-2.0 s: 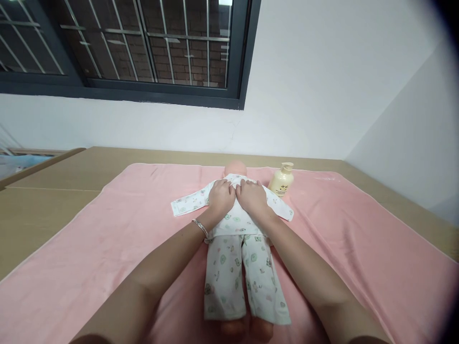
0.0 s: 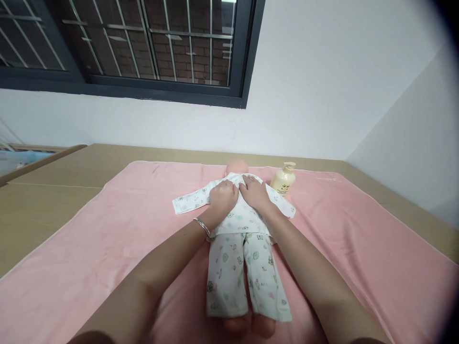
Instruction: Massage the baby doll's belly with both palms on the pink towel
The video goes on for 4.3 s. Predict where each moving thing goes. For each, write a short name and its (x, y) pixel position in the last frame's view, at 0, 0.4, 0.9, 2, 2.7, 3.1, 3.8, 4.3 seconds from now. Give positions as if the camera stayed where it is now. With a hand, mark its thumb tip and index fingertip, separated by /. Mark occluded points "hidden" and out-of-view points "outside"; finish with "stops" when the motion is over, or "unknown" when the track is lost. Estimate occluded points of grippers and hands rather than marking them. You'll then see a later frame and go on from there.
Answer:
left hand: (233, 186)/(231, 189) (230, 184)/(231, 179) (231, 184)/(231, 178) (233, 185)/(232, 189) (232, 185)/(231, 183) stops

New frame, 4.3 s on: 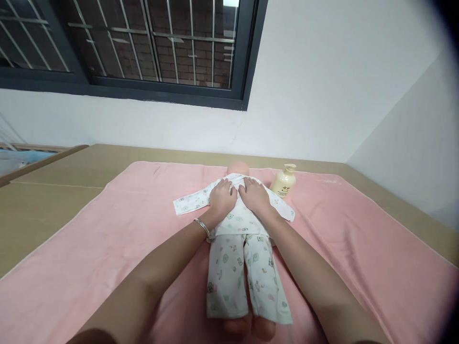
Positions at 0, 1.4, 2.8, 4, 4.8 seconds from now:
left hand: (232, 187)/(233, 183) (233, 186)/(234, 179) (233, 187)/(233, 181) (252, 166)/(258, 169) (263, 167)/(277, 169)
right hand: (243, 185)/(243, 182) (239, 190)/(242, 191) (244, 184)/(242, 175) (294, 162)/(295, 150) (273, 167)/(267, 158)

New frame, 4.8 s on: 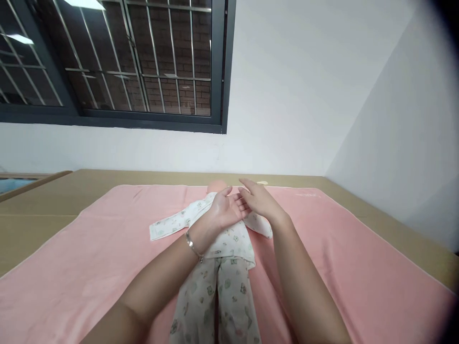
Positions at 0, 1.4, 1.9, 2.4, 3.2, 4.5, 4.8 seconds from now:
left hand: (234, 188)/(247, 190) (173, 181)/(208, 174) (208, 220)/(227, 193) (209, 227)/(219, 195) (210, 200)/(215, 198) (213, 211)/(218, 208) (211, 212)/(216, 209)
right hand: (242, 187)/(239, 179) (174, 252)/(182, 199) (139, 343)/(180, 231) unknown

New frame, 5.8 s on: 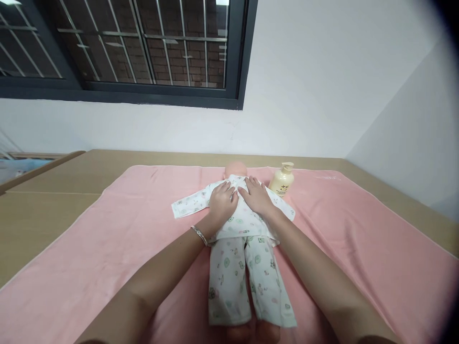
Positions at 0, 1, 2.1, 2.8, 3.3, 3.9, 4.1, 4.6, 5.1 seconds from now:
left hand: (234, 192)/(236, 189) (234, 190)/(234, 183) (233, 192)/(234, 187) (232, 191)/(232, 186) (232, 191)/(231, 185) (233, 191)/(231, 185) (233, 191)/(231, 184) (233, 191)/(231, 180) (233, 191)/(235, 184)
right hand: (240, 187)/(246, 178) (242, 186)/(245, 178) (240, 188)/(242, 180) (241, 188)/(241, 180) (241, 188)/(241, 180) (241, 188)/(241, 180) (241, 188)/(242, 180) (241, 193)/(242, 194) (240, 189)/(240, 180)

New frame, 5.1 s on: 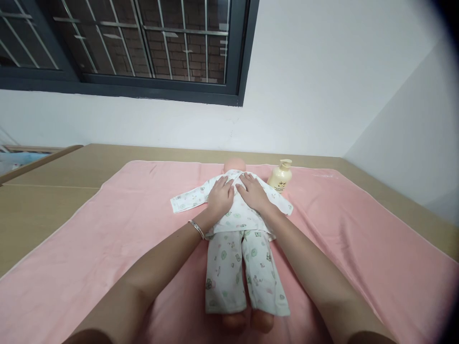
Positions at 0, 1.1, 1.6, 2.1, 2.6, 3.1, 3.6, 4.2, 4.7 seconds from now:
left hand: (232, 187)/(234, 180) (231, 187)/(230, 177) (232, 187)/(233, 182) (231, 188)/(228, 178) (231, 187)/(229, 178) (226, 186)/(227, 177) (227, 185)/(228, 179) (225, 191)/(228, 185) (238, 178)/(238, 176)
right hand: (238, 184)/(238, 176) (238, 186)/(240, 178) (236, 186)/(238, 176) (237, 187)/(237, 184) (237, 187)/(240, 177) (233, 189)/(233, 177) (233, 189)/(233, 177) (287, 159)/(287, 144) (312, 156)/(310, 145)

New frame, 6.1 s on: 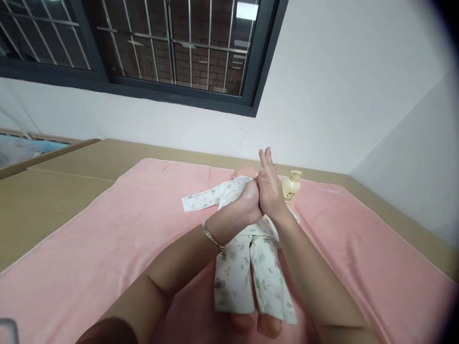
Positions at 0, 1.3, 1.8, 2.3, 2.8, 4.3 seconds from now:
left hand: (263, 169)/(272, 166) (235, 188)/(238, 182) (239, 188)/(240, 186) (240, 188)/(239, 182) (240, 189)/(241, 192) (241, 190)/(242, 188)
right hand: (254, 176)/(257, 151) (246, 189)/(243, 182) (248, 190)/(249, 183) (250, 190)/(249, 185) (249, 189)/(248, 184) (249, 190)/(251, 182)

